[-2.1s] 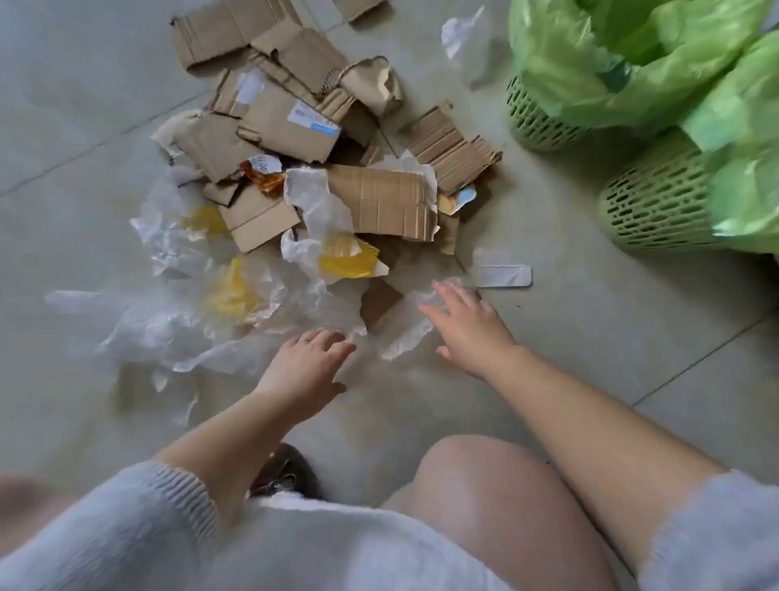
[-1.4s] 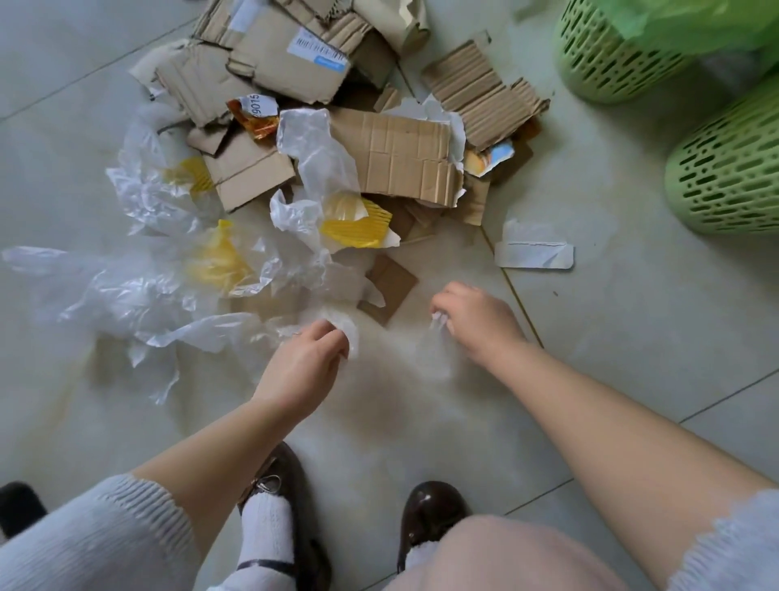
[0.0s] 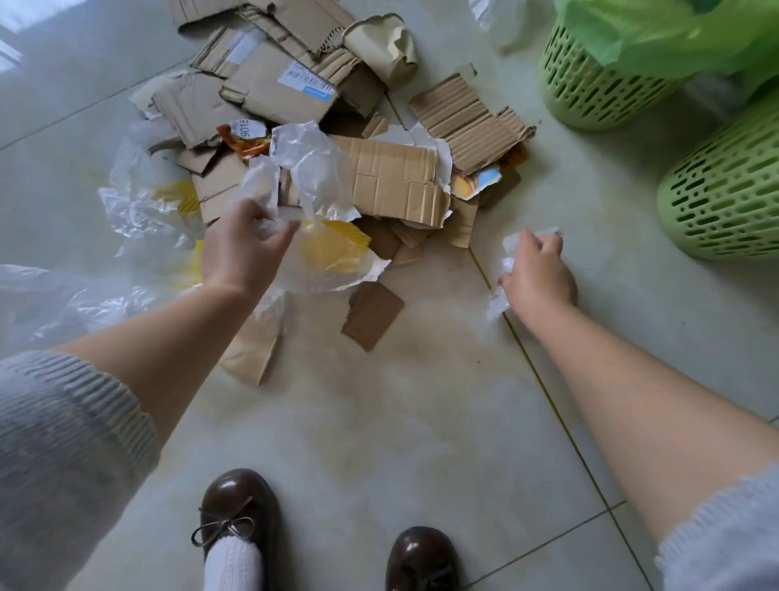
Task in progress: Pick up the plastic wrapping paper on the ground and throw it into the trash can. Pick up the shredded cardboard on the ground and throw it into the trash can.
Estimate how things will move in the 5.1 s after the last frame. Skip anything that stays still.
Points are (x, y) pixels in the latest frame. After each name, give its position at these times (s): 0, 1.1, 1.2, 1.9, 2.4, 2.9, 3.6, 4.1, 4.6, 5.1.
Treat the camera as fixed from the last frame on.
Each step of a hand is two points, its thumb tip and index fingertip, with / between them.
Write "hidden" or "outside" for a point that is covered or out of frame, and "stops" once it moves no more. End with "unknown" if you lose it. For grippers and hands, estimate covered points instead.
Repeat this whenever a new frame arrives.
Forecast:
clear plastic wrapper: (286, 244) outside outside outside outside outside stops
small clear plastic scraps: (503, 286) outside outside outside hidden hidden hidden hidden hidden hidden
left hand: (294, 215)/(270, 219) outside outside outside outside outside unknown
right hand: (518, 270)/(527, 237) outside outside outside outside outside unknown

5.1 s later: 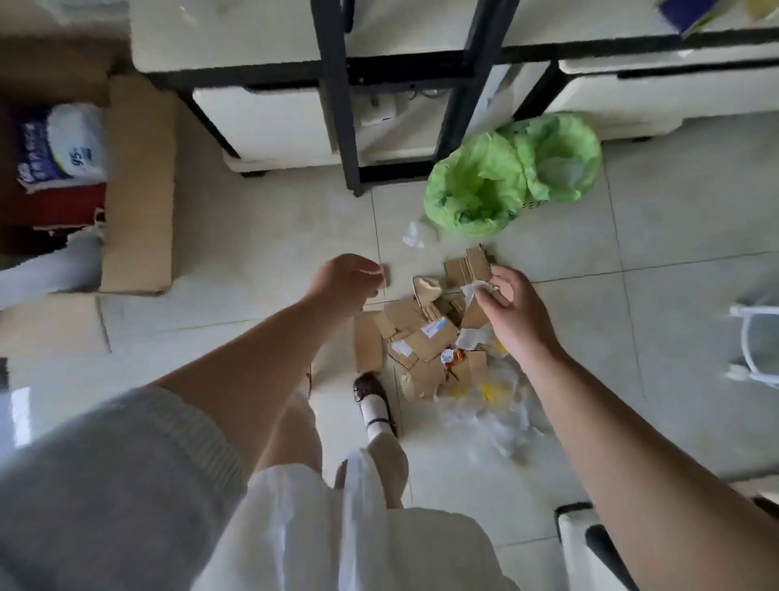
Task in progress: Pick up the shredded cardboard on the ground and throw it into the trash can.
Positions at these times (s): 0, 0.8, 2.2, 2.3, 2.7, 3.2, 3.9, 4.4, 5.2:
crumpled white plastic scrap: (417, 234) (419, 236) (483, 257) (495, 243) (540, 171) (555, 163) hidden hidden hidden
translucent white plastic piece: (472, 339) (472, 339) (478, 323) (499, 324) (557, 233) (571, 167) hidden hidden hidden
small corrugated cardboard scraps: (385, 275) (385, 275) (385, 275) (385, 275) (385, 275) (385, 275) (385, 275) (362, 285) (383, 319)
curled tan cardboard piece: (426, 291) (426, 291) (426, 291) (426, 291) (426, 291) (426, 291) (426, 291) (421, 287) (422, 319)
left hand: (377, 276)/(384, 269) (416, 253)/(422, 243) (485, 268)/(478, 269) (496, 256)/(492, 256) (544, 182)/(538, 178) (550, 160)/(559, 156) (454, 240)/(462, 238) (368, 281)/(398, 282) (393, 316)/(399, 312)
right hand: (475, 286)/(490, 266) (434, 292)/(449, 283) (490, 314)/(494, 323) (509, 316)/(512, 322) (569, 214)/(567, 226) (552, 168)/(557, 167) (462, 261)/(457, 255) (420, 294)/(433, 273) (420, 322)/(433, 315)

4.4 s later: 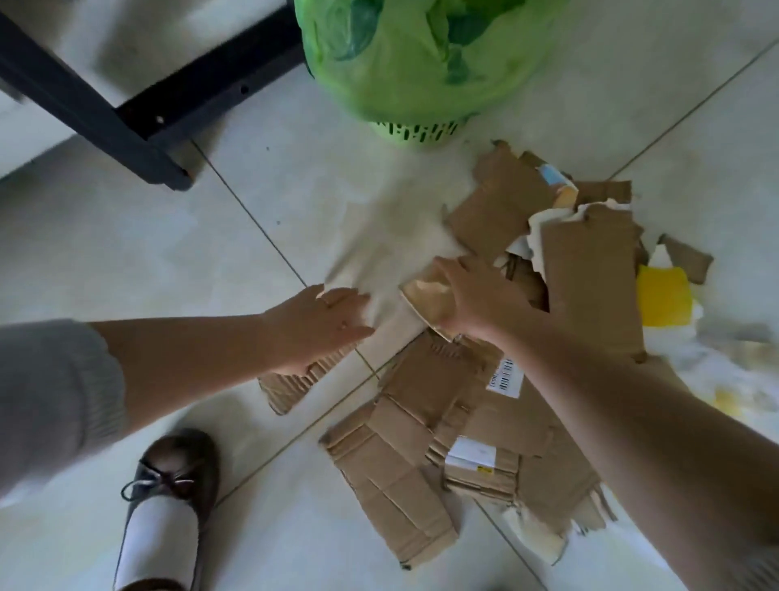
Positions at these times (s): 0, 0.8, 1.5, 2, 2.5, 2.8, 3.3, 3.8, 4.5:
small corrugated cardboard scraps: (302, 375) (394, 422) (360, 406) (355, 414) (350, 421) (319, 528) (317, 413) outside (433, 37)
curled tan cardboard piece: (430, 301) (480, 368) (459, 370) (438, 390) (501, 339) (506, 331) (502, 279) outside outside
flat creased cardboard strip: (389, 487) (389, 487) (389, 487) (389, 487) (389, 487) (403, 557) (385, 378) outside outside
left hand: (311, 358)/(374, 319) (412, 404)/(417, 384) (382, 396)/(389, 370) unknown
right hand: (437, 318)/(435, 257) (480, 382)/(496, 348) (458, 395)/(465, 364) (437, 398)/(441, 364) (491, 342)/(511, 312) (492, 332)/(517, 302) (507, 275)/(517, 250) outside outside

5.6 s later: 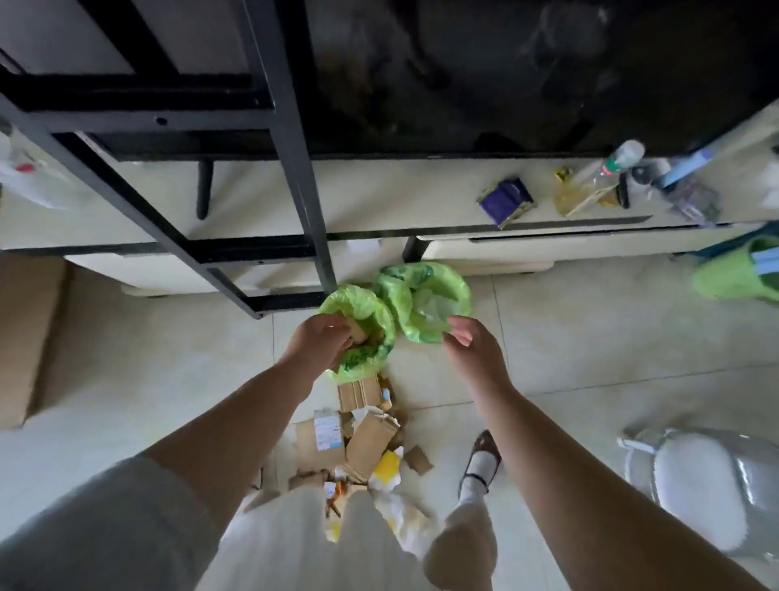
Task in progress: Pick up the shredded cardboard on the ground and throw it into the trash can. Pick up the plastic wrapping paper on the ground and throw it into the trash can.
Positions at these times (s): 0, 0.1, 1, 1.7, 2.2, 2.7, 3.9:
large clear plastic sheet: (398, 560) (398, 560) (398, 560) (398, 560) (393, 577) (394, 571) (429, 542)
clear and yellow plastic wrapper: (387, 528) (387, 528) (387, 528) (387, 528) (387, 528) (389, 526) (402, 499)
left hand: (346, 329)/(354, 323) (360, 321)/(364, 313) (463, 562)/(454, 555) (420, 521)/(414, 518) (400, 541)/(379, 575) (403, 560)/(398, 570) (408, 555)/(412, 554)
right hand: (443, 333)/(445, 317) (449, 313)/(447, 298) (480, 472)/(464, 463) (420, 480)/(402, 475) (407, 477)/(384, 497) (399, 508)/(394, 523) (406, 503)/(404, 503)

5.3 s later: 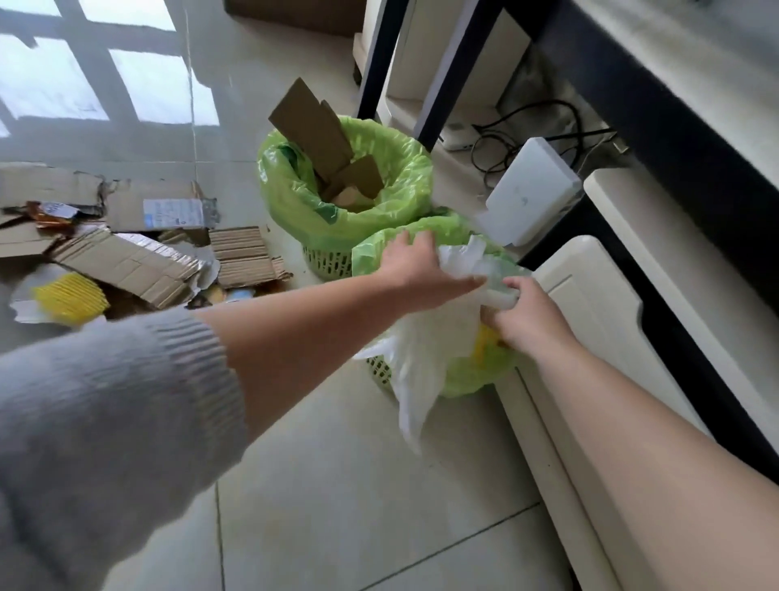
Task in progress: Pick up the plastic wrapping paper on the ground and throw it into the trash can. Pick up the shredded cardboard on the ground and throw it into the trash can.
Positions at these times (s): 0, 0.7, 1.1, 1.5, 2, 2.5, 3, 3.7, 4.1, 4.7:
large clear plastic sheet: (432, 335) (461, 296) (477, 304) (462, 294) (469, 300) (455, 307) (455, 307) (455, 307) hidden hidden
clear and yellow plastic wrapper: (487, 335) (486, 359) (477, 377) hidden hidden hidden hidden hidden hidden hidden
left hand: (485, 277)/(434, 235) (436, 253)/(448, 250) (440, 321)/(450, 301) (423, 334)/(444, 317) (435, 331)/(439, 324) (169, 314)/(187, 307) outside outside (103, 268)/(91, 266) (121, 280)/(104, 269)
right hand: (471, 306)/(499, 281) (484, 339)/(478, 330) (484, 342)/(485, 323) (472, 345)/(447, 284) (467, 331)/(453, 326) (298, 334)/(280, 306) outside/(40, 407) (74, 376)/(103, 331) (157, 284)/(175, 259) (167, 288)/(200, 275)

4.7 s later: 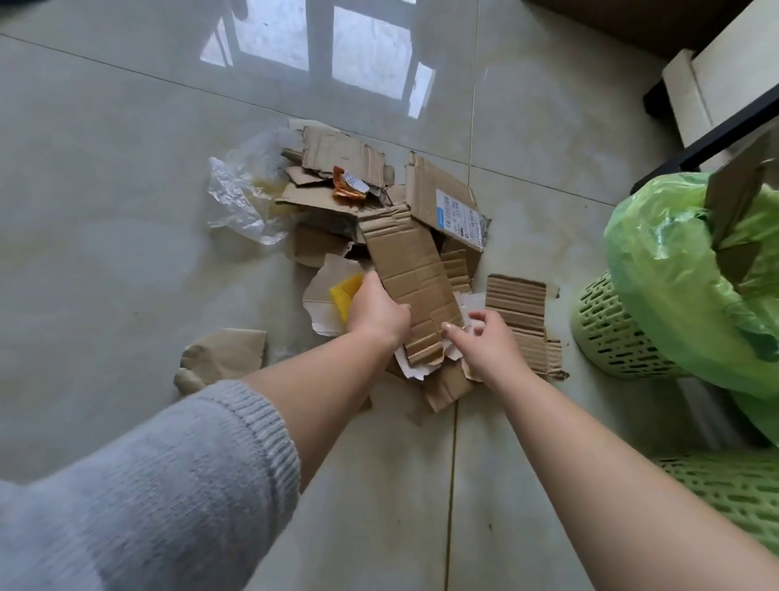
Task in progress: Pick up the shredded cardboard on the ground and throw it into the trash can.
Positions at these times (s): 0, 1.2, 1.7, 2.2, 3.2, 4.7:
large rectangular cardboard piece: (411, 280) (367, 255) (356, 250) (358, 258) (342, 256) outside
ribbed square cardboard piece: (521, 317) (516, 309) (513, 308) (462, 345) (448, 301) (771, 307)
left hand: (407, 301)/(388, 278) (371, 290)/(362, 265) (364, 284)/(352, 262) (365, 292)/(352, 269) (353, 293)/(339, 271) (778, 265)/outside
right hand: (441, 322)/(466, 311) (511, 319)/(532, 347) (539, 339)/(537, 330) (462, 362)/(500, 370) (449, 317)/(463, 308) (769, 288)/(762, 294)

